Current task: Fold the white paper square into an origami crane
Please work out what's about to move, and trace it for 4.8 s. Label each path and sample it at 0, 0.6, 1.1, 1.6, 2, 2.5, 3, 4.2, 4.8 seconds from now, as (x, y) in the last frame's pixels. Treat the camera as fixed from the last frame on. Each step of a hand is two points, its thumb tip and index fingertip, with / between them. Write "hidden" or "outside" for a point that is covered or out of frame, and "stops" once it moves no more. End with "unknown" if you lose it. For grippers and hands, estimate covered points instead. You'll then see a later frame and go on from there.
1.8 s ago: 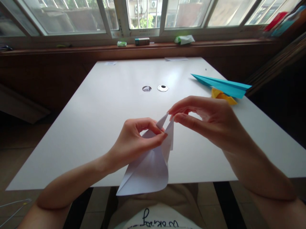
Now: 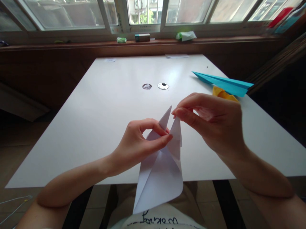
white folded origami paper: (162, 158) (162, 154) (167, 160) (167, 158) (171, 155) (179, 151) (171, 137) (163, 148) (163, 150)
left hand: (174, 138)/(168, 142) (173, 136)/(164, 142) (176, 138)/(174, 143) (176, 137)/(177, 139) (174, 131)/(182, 140) (171, 137)/(182, 140) (162, 127)/(171, 123) (162, 119)/(166, 116) (163, 121)/(171, 119)
right hand: (175, 111)/(179, 118) (174, 110)/(176, 114) (175, 110)/(175, 114) (176, 109)/(176, 115) (174, 111)/(175, 115) (174, 111)/(175, 114) (176, 121)/(181, 116) (177, 132)/(190, 138) (177, 135)/(185, 142)

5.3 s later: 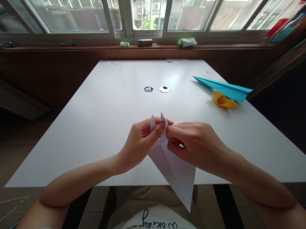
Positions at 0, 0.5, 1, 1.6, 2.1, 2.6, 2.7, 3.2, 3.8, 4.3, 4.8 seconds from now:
white folded origami paper: (171, 156) (175, 156) (177, 160) (176, 160) (175, 159) (165, 162) (165, 163) (165, 167) (165, 167) (164, 168) (166, 166)
left hand: (167, 124)/(174, 123) (170, 130)/(177, 122) (170, 128)/(178, 120) (172, 130)/(181, 123) (172, 129)/(178, 124) (170, 132)/(171, 129) (170, 133)/(171, 129) (171, 136)/(170, 140) (173, 137)/(170, 142) (174, 139)/(172, 141) (175, 139)/(169, 138)
right hand: (174, 137)/(180, 145) (175, 136)/(182, 142) (172, 140)/(181, 145) (174, 139)/(177, 143) (173, 139)/(178, 143) (174, 128)/(175, 119) (172, 129)/(174, 124) (175, 130)/(175, 130) (174, 126)/(176, 128) (176, 121)/(180, 127) (174, 120)/(182, 125)

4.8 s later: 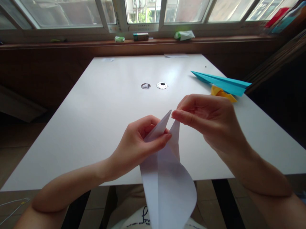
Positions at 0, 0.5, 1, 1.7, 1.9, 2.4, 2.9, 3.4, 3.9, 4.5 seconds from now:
white folded origami paper: (164, 167) (163, 165) (163, 162) (163, 161) (163, 161) (167, 158) (168, 159) (168, 161) (165, 152) (160, 147)
left hand: (172, 137)/(167, 136) (170, 136)/(164, 140) (171, 134)/(164, 140) (173, 135)/(163, 139) (175, 136)/(163, 135) (171, 130)/(161, 123) (171, 131)/(162, 125) (171, 133)/(161, 126) (169, 126)/(156, 121) (166, 120)/(153, 115)
right hand: (171, 116)/(180, 122) (171, 115)/(178, 122) (170, 117)/(177, 123) (169, 116)/(176, 123) (168, 116)/(175, 124) (165, 113)/(171, 120) (165, 118)/(170, 126) (169, 107)/(165, 118) (163, 118)/(168, 124) (164, 121)/(169, 127)

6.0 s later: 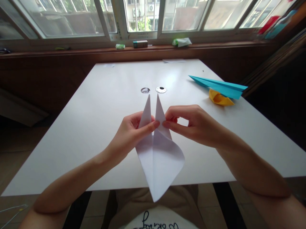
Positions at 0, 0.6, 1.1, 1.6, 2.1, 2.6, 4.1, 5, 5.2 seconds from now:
white folded origami paper: (157, 144) (154, 141) (157, 139) (155, 133) (159, 133) (161, 132) (152, 129) (157, 126) (155, 126)
left hand: (160, 123)/(157, 124) (158, 118)/(155, 123) (160, 119)/(157, 121) (159, 120)/(158, 119) (156, 120)/(156, 119) (154, 120)/(155, 121) (157, 122)/(157, 124) stops
right hand: (166, 123)/(171, 130) (165, 121)/(165, 126) (165, 120)/(165, 126) (166, 118)/(165, 124) (166, 118)/(165, 123) (167, 117)/(165, 122) (169, 112)/(166, 117) (166, 118)/(165, 122) (167, 120)/(165, 123)

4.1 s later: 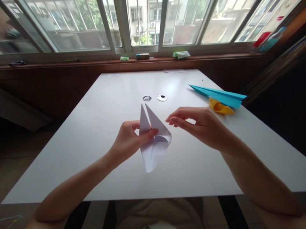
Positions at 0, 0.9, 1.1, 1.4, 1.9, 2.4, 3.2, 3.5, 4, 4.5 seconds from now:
white folded origami paper: (153, 137) (159, 134) (157, 134) (154, 138) (156, 141) (155, 143) (157, 138) (157, 136) (157, 135) (158, 138)
left hand: (159, 131)/(158, 132) (158, 129)/(158, 131) (159, 131)/(160, 131) (158, 130)/(159, 131) (155, 128)/(155, 135) (155, 127)/(153, 135) (153, 127)/(154, 132) (155, 130)/(156, 132) (155, 129)/(156, 130) (157, 131)/(158, 132)
right hand: (170, 121)/(167, 126) (167, 127)/(166, 130) (169, 128)/(166, 131) (169, 129)/(166, 133) (173, 126)/(168, 128) (169, 129)/(167, 132) (170, 123)/(166, 127) (169, 127)/(167, 132) (169, 127)/(168, 132) (172, 127)/(170, 132)

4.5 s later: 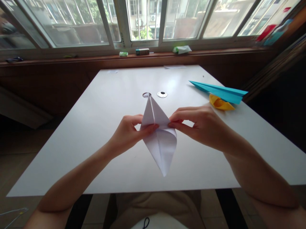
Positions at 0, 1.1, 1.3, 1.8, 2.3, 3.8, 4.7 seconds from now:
white folded origami paper: (158, 134) (159, 137) (155, 128) (154, 124) (154, 127) (151, 131) (150, 130)
left hand: (157, 128)/(158, 128) (152, 123)/(151, 129) (147, 118)/(148, 125) (142, 117)/(142, 125) (142, 120)/(143, 126) (147, 123)/(145, 129) (145, 122)/(146, 125)
right hand: (171, 123)/(170, 128) (167, 126)/(163, 128) (164, 124)/(158, 121) (175, 135)/(160, 129) (171, 133)/(156, 126) (173, 143)/(174, 151) (176, 157)/(181, 162)

